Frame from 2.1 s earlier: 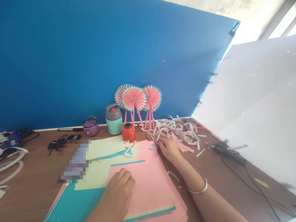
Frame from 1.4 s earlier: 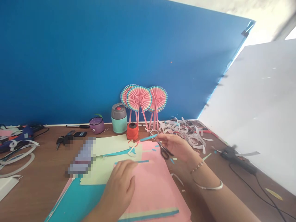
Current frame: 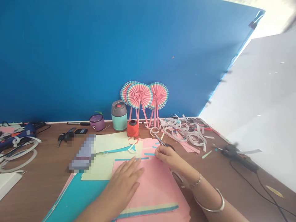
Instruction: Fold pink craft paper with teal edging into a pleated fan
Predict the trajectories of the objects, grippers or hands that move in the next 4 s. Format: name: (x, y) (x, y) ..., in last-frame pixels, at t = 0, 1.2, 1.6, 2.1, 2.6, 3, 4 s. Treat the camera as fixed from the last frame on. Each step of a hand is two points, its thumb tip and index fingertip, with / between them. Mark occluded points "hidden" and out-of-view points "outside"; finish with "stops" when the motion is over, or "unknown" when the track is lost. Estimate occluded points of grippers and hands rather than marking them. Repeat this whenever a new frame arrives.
pink paper sheet with teal edging: (144, 184) (139, 197) stops
short teal paper strip: (150, 154) (148, 166) stops
left hand: (136, 180)/(145, 169) (126, 201)/(143, 184) (126, 200)/(142, 184) (127, 199)/(142, 185) (127, 199)/(141, 185) (126, 199)/(141, 185) (130, 189)/(142, 170)
right hand: (156, 154)/(158, 158) (152, 164)/(153, 165) (149, 163)/(151, 166) (149, 164)/(150, 167) (150, 164)/(151, 167) stops

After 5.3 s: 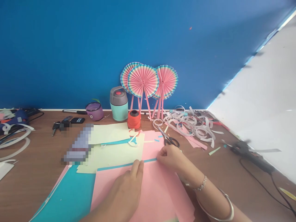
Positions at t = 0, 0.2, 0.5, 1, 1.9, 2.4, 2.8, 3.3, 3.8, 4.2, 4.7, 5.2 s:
pink paper sheet with teal edging: (138, 192) (138, 192) (136, 192) (143, 185) (138, 165) (139, 160) (140, 158) (141, 160) (140, 160) (140, 159) (140, 162) (140, 163)
black-handled scissors: (167, 139) (167, 139) (167, 139) (167, 139) (169, 143) (166, 138) (166, 133) stops
short teal paper strip: (150, 160) (150, 160) (150, 158) (146, 152) (157, 136) (151, 129) (149, 122) (150, 120) (149, 120) (149, 120) (150, 121) (151, 123)
left hand: (128, 184)/(142, 164) (128, 184)/(142, 165) (128, 183)/(141, 164) (135, 173)/(137, 150) (117, 148)/(116, 133) (118, 148)/(119, 140) (119, 147)/(121, 141) (119, 148)/(122, 141) (119, 148)/(122, 141) (118, 148)/(122, 140) (119, 149)/(122, 142) (120, 150)/(122, 143)
right hand: (162, 159)/(160, 161) (162, 158)/(162, 161) (156, 151)/(159, 158) (154, 155)/(155, 158) (175, 133)/(170, 137) (173, 146)/(170, 139) (171, 143)/(166, 131) (165, 142)/(161, 133) stops

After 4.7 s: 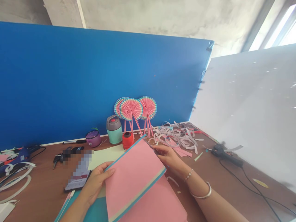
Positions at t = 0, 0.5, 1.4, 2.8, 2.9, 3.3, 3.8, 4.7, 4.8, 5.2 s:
pink paper sheet with teal edging: (135, 176) (135, 177) (136, 178) (136, 179) (137, 182) (144, 205) (138, 208) (141, 205) (139, 203) (139, 203)
black-handled scissors: (153, 147) (153, 148) (153, 148) (155, 149) (157, 147) (159, 150) stops
short teal paper strip: (140, 139) (141, 141) (141, 141) (141, 143) (144, 146) (162, 181) (165, 195) hidden hidden hidden
long pale green paper strip: hidden hidden hidden hidden hidden (140, 158) (138, 159) (135, 162) (135, 162) (131, 163)
left hand: (116, 168)/(119, 162) (117, 168)/(119, 163) (117, 168)/(120, 164) (118, 169)/(119, 164) (119, 170)/(120, 164) (126, 189)/(132, 179) (126, 186)/(130, 183) (126, 179)/(125, 166) (127, 182)/(129, 178) (125, 183)/(130, 176)
right hand: (154, 156)/(149, 148) (154, 156)/(149, 147) (153, 156)/(148, 149) (154, 154)/(151, 147) (155, 152)/(154, 146) (165, 156)/(162, 153) (150, 159)/(147, 160) (151, 172)/(146, 178) (149, 171)/(144, 177) (130, 162)/(126, 164)

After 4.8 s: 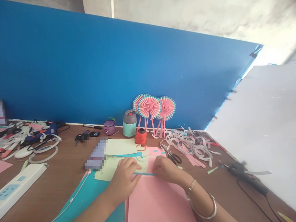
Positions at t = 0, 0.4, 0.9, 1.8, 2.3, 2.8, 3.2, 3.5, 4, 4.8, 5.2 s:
long pale green paper strip: (147, 159) (145, 159) (141, 158) (137, 156) (143, 164) (143, 165) (143, 170) (142, 172) stops
left hand: (139, 176)/(142, 173) (137, 175)/(142, 171) (133, 162)/(136, 155) (130, 155)/(131, 158) (134, 161)/(134, 166) (134, 162)/(134, 167) (133, 167)/(131, 172) (130, 170)/(129, 174) (128, 171)/(128, 175) (126, 172)/(127, 176) (126, 172)/(127, 176)
right hand: (160, 171)/(154, 175) (142, 158)/(138, 158) (152, 160)/(149, 164) (144, 158)/(139, 153) (154, 165)/(153, 170) (151, 167)/(149, 171) (155, 169)/(156, 173) (155, 173)/(158, 175) (155, 173)/(157, 176) stops

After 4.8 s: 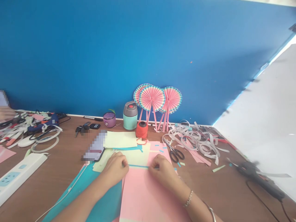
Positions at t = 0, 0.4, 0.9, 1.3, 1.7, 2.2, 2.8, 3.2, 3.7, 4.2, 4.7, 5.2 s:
short teal paper strip: hidden hidden hidden hidden hidden hidden hidden hidden (159, 169) (159, 169) (159, 164) (154, 161)
long pale green paper strip: (139, 168) (139, 169) (139, 168) (141, 168) (143, 169) (145, 169) (145, 169) (145, 169) (145, 170) (145, 170) (141, 170) (133, 172)
left hand: (124, 166)/(125, 169) (124, 166)/(125, 169) (121, 165)/(125, 166) (129, 168)/(138, 167) (130, 181)/(138, 177) (131, 180)/(141, 168) (132, 180)/(141, 169) (132, 180)/(141, 169) (131, 180)/(141, 170) (129, 181)/(141, 172) (125, 177)/(131, 177) (140, 188)/(150, 179)
right hand: (154, 169)/(154, 172) (154, 169)/(154, 171) (154, 168)/(153, 171) (154, 168)/(155, 171) (155, 169)/(155, 171) (156, 169)/(157, 172) (158, 169)/(158, 171) (164, 169)/(165, 171) (167, 167)/(168, 169) (157, 155)/(156, 156) (166, 155)/(166, 159) (167, 157)/(164, 159)

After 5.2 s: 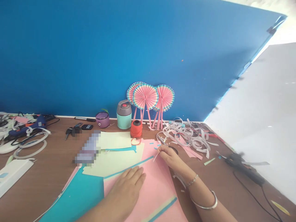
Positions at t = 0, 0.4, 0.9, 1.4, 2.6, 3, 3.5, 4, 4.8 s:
pink paper sheet with teal edging: (138, 192) (136, 198) stops
short teal paper strip: (149, 158) (147, 164) (144, 165) stops
long pale green paper strip: (128, 171) (120, 180) stops
short pale green paper strip: (156, 155) (149, 161) (149, 162) (146, 159) (144, 168) (144, 168) (145, 168) (146, 167) (149, 166)
left hand: (135, 187)/(145, 177) (134, 192)/(142, 186) (137, 190)/(144, 183) (135, 190)/(144, 182) (136, 191)/(142, 185) stops
right hand: (161, 153)/(159, 156) (154, 163)/(151, 163) (157, 159)/(153, 162) (151, 160)/(151, 162) (150, 163)/(154, 168) (150, 163)/(155, 167) (150, 163)/(154, 168) (151, 163)/(155, 167) (153, 158)/(158, 165)

